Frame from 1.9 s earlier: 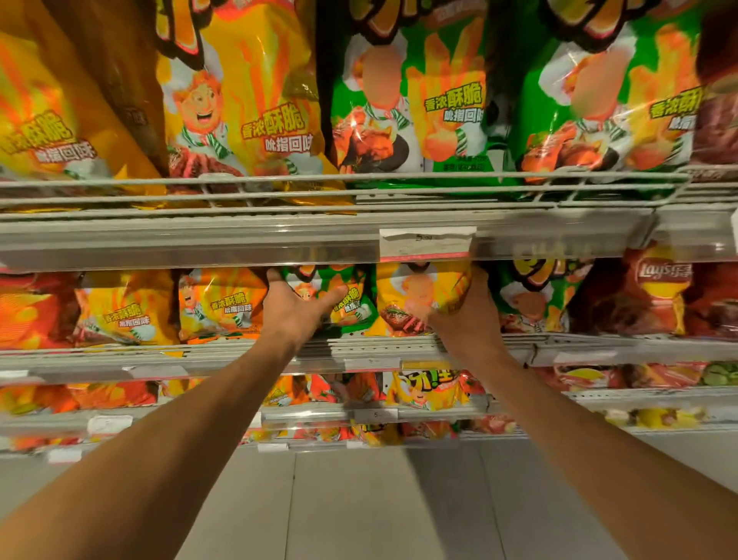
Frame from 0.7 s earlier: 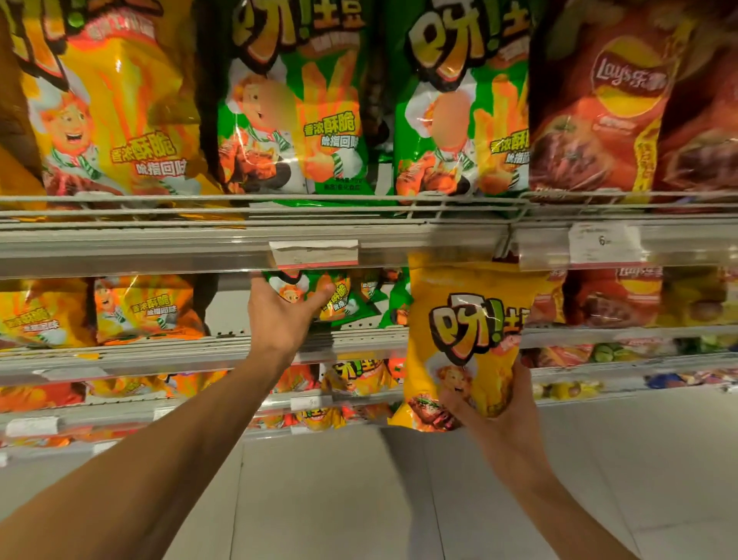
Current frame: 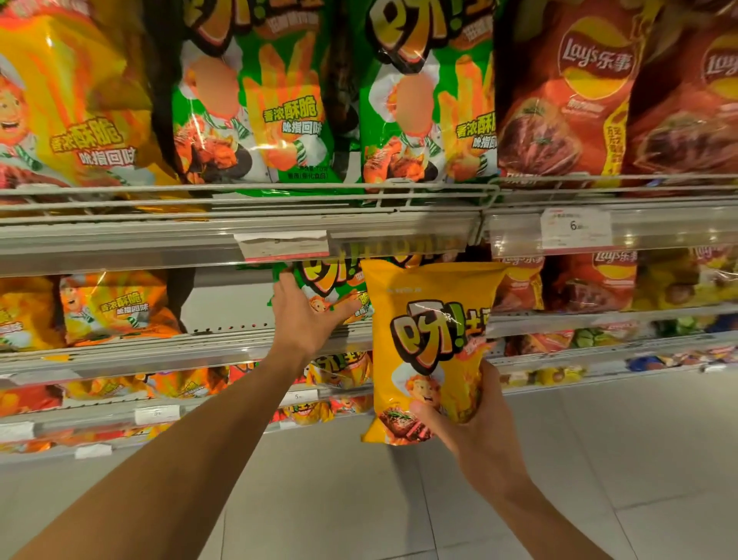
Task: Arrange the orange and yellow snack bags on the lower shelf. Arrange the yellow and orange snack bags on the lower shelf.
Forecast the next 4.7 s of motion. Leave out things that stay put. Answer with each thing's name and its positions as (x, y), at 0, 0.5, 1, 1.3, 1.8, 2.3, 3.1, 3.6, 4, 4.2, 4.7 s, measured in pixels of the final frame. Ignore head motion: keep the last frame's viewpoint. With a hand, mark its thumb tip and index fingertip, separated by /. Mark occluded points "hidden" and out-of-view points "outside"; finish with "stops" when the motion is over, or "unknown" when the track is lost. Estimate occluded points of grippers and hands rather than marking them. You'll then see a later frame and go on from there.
yellow potato snack bag: (429, 346) (263, 380) (199, 292) (210, 295) (212, 299) stops
yellow potato snack bag: (25, 314) (25, 314) (25, 314) (25, 314) (25, 314) (25, 314) (29, 317) outside (37, 315) (98, 306) (130, 305)
orange potato snack bag: (118, 306) (118, 306) (118, 306) (118, 306) (118, 306) (118, 306) (125, 309) (87, 306) (113, 342) (159, 346) (223, 356)
left hand: (361, 307)/(315, 277) (145, 368)/(124, 344) (106, 386)/(89, 336) (112, 392)/(93, 339) (121, 390)/(92, 335) (77, 383)/(62, 339) (15, 307)/outside outside (26, 300)/outside (101, 305)/(53, 298) (133, 307)/(113, 308)
right hand: (415, 411)/(449, 359) (237, 453)/(298, 378) (171, 292)/(245, 255) (189, 301)/(253, 272) (193, 307)/(258, 277) (181, 330)/(232, 290) (66, 311)/(177, 269) (27, 301)/(130, 263) (43, 378)/(148, 316) (71, 404)/(186, 346) (151, 416)/(246, 361)

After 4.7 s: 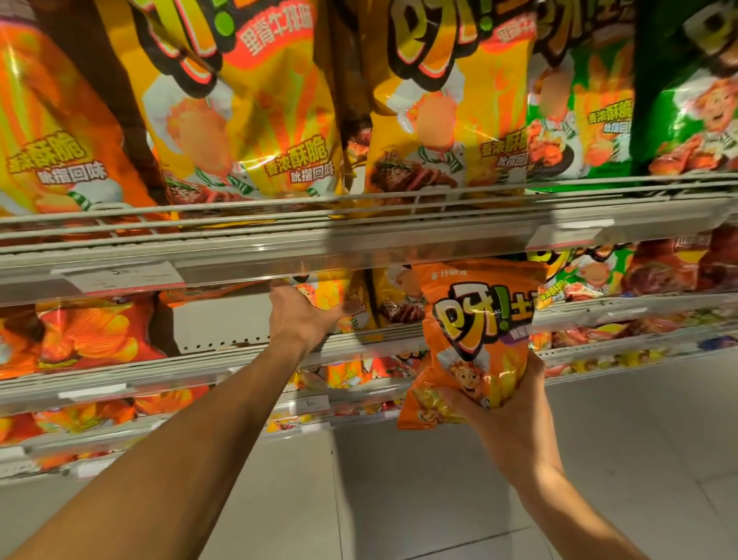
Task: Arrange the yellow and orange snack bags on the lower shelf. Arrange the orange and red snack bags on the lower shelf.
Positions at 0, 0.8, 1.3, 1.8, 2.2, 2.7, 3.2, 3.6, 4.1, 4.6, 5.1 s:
yellow potato snack bag: (332, 300) (313, 304) stops
orange potato snack bag: (473, 341) (217, 341) (203, 318) (195, 319) (188, 321) stops
orange potato snack bag: (16, 344) (16, 344) (16, 344) (16, 344) (16, 344) (25, 338) (6, 339) outside (69, 329) (114, 326) (99, 330)
red ridged chip bag: (98, 331) (98, 331) (98, 331) (98, 331) (98, 331) (93, 331) (97, 330) (61, 339) (119, 368) (187, 364) outside
left hand: (358, 301)/(318, 303) (164, 418)/(143, 356) (174, 415)/(143, 350) (170, 414)/(142, 352) (15, 422)/outside outside outside outside (60, 325)/(32, 318) (125, 334)/(81, 319) outside
right hand: (436, 395)/(501, 344) (176, 365)/(264, 313) (174, 317)/(256, 271) (181, 335)/(252, 288) (99, 366)/(147, 309) (41, 334)/(161, 296) (63, 334)/(140, 300) (18, 333)/(107, 295) (72, 412)/(149, 363) (147, 406)/(206, 367) outside/(46, 368)

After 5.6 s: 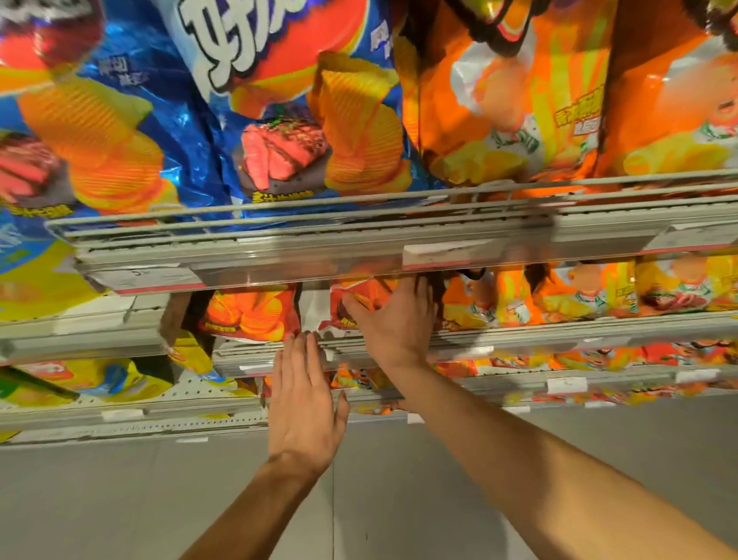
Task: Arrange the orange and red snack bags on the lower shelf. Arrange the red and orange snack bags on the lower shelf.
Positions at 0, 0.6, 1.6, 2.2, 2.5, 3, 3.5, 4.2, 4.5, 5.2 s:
red ridged chip bag: (367, 304) (364, 305) (359, 272) stops
orange potato snack bag: hidden hidden (378, 371) (377, 363) (379, 365) (388, 375) (446, 356) (452, 356) stops
red ridged chip bag: hidden hidden (446, 363) (441, 346) (443, 347) (465, 371) (538, 402) (424, 416) (381, 367) (370, 358)
left hand: (347, 382)/(305, 327) (348, 382)/(311, 331) (407, 391)/(354, 371) (407, 384)/(345, 350) (406, 380)/(341, 352) (418, 386)/(356, 359) (473, 362)/(411, 345) (371, 398)/(366, 384) (343, 413)/(335, 390) (355, 411)/(344, 393)
right hand: (342, 292)/(401, 267) (337, 320)/(394, 285) (449, 374)/(476, 347) (425, 370)/(464, 331) (427, 362)/(464, 333) (453, 389)/(480, 355) (512, 427)/(547, 391) (414, 447)/(437, 396) (369, 382)/(407, 347) (352, 384)/(398, 343)

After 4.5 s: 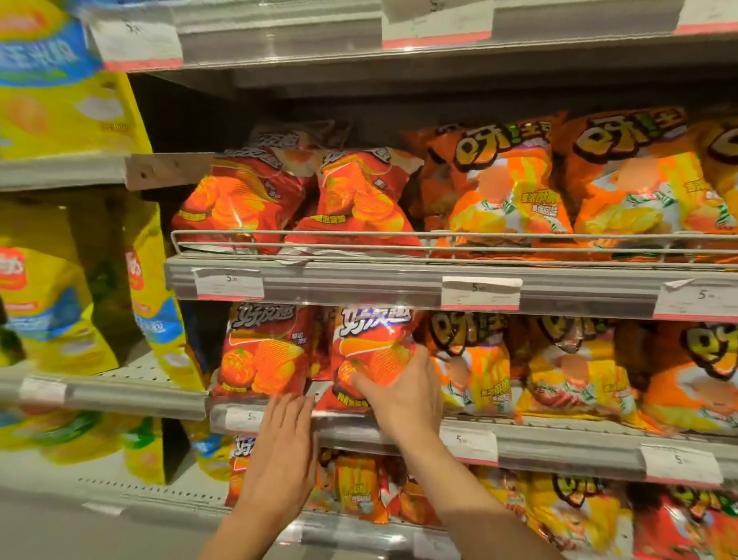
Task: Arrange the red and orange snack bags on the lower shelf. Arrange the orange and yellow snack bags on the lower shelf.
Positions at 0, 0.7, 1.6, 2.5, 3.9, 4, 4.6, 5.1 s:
yellow potato snack bag: (577, 367) (577, 367) (577, 367) (621, 370) (732, 381) stops
orange potato snack bag: (695, 379) (695, 379) (695, 379) outside (601, 387) (586, 373) (567, 369) (564, 371)
left hand: (308, 440)/(307, 405) (326, 434)/(317, 405) (639, 401)/(548, 356) (681, 397)/(593, 352) (570, 464)/(528, 432) (568, 463)/(528, 431) (569, 472)/(536, 435) (718, 447)/(693, 430)
right hand: (351, 369)/(411, 342) (329, 382)/(402, 351) outside outside (624, 408)/(658, 366) (595, 383)/(643, 357) (571, 385)/(612, 369) outside

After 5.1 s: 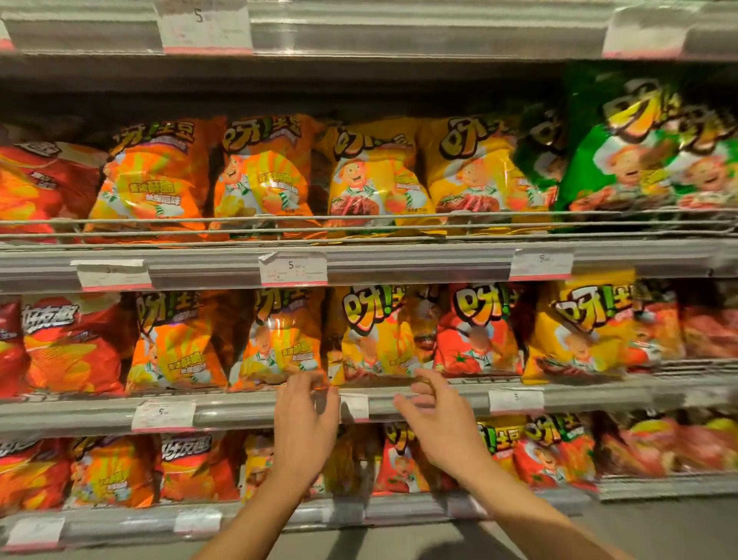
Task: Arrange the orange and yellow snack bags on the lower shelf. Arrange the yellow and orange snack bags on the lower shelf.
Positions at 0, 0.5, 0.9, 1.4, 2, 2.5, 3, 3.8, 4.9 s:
red tomato snack bag: (479, 331) (479, 331) (480, 330) (509, 325) (592, 321) (584, 319) stops
yellow potato snack bag: (582, 327) (582, 327) (574, 326) (626, 340) (721, 403) (708, 403) (507, 388) (477, 331) (472, 319)
left hand: (334, 387)/(327, 376) (499, 354)/(444, 318) (509, 334)/(456, 329) (534, 333)/(485, 311) (620, 328)/(557, 317) (613, 359)/(540, 315) (423, 423)/(414, 392) (418, 441)/(403, 392) (433, 472)/(415, 450)
right hand: (394, 394)/(411, 366) (591, 352)/(647, 331) (572, 341)/(593, 310) (620, 352)/(631, 333) (710, 424)/(725, 404) (702, 442)/(724, 400) (508, 410)/(521, 381) (466, 339)/(488, 327) (538, 486)/(550, 474)

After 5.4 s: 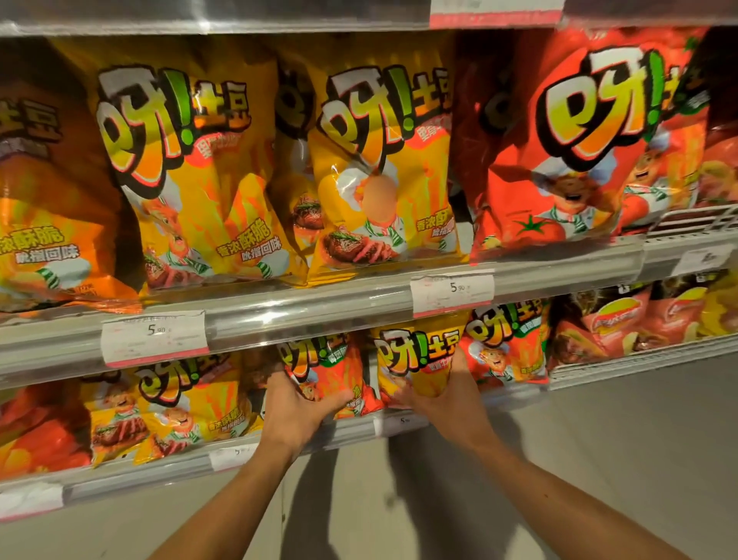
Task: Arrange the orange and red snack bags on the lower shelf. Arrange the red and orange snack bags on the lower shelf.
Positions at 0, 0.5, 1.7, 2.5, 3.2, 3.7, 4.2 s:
red tomato snack bag: (325, 373) (308, 376) (415, 358) (408, 362) (408, 362) hidden hidden
yellow potato snack bag: (417, 360) (426, 361) (456, 456) (314, 377) (327, 373) stops
red ridged chip bag: (40, 430) (40, 430) (40, 430) (40, 430) (40, 430) (40, 430) (60, 408)
left hand: (349, 396)/(316, 385) (324, 395)/(284, 382) (406, 388)/(391, 369) (274, 473)/(270, 420) (180, 476)/(175, 453) outside outside
right hand: (394, 394)/(419, 350) (394, 392)/(429, 351) (435, 520)/(469, 437) (280, 402)/(311, 374) (284, 451)/(318, 414) outside/(58, 431) outside/(20, 418)

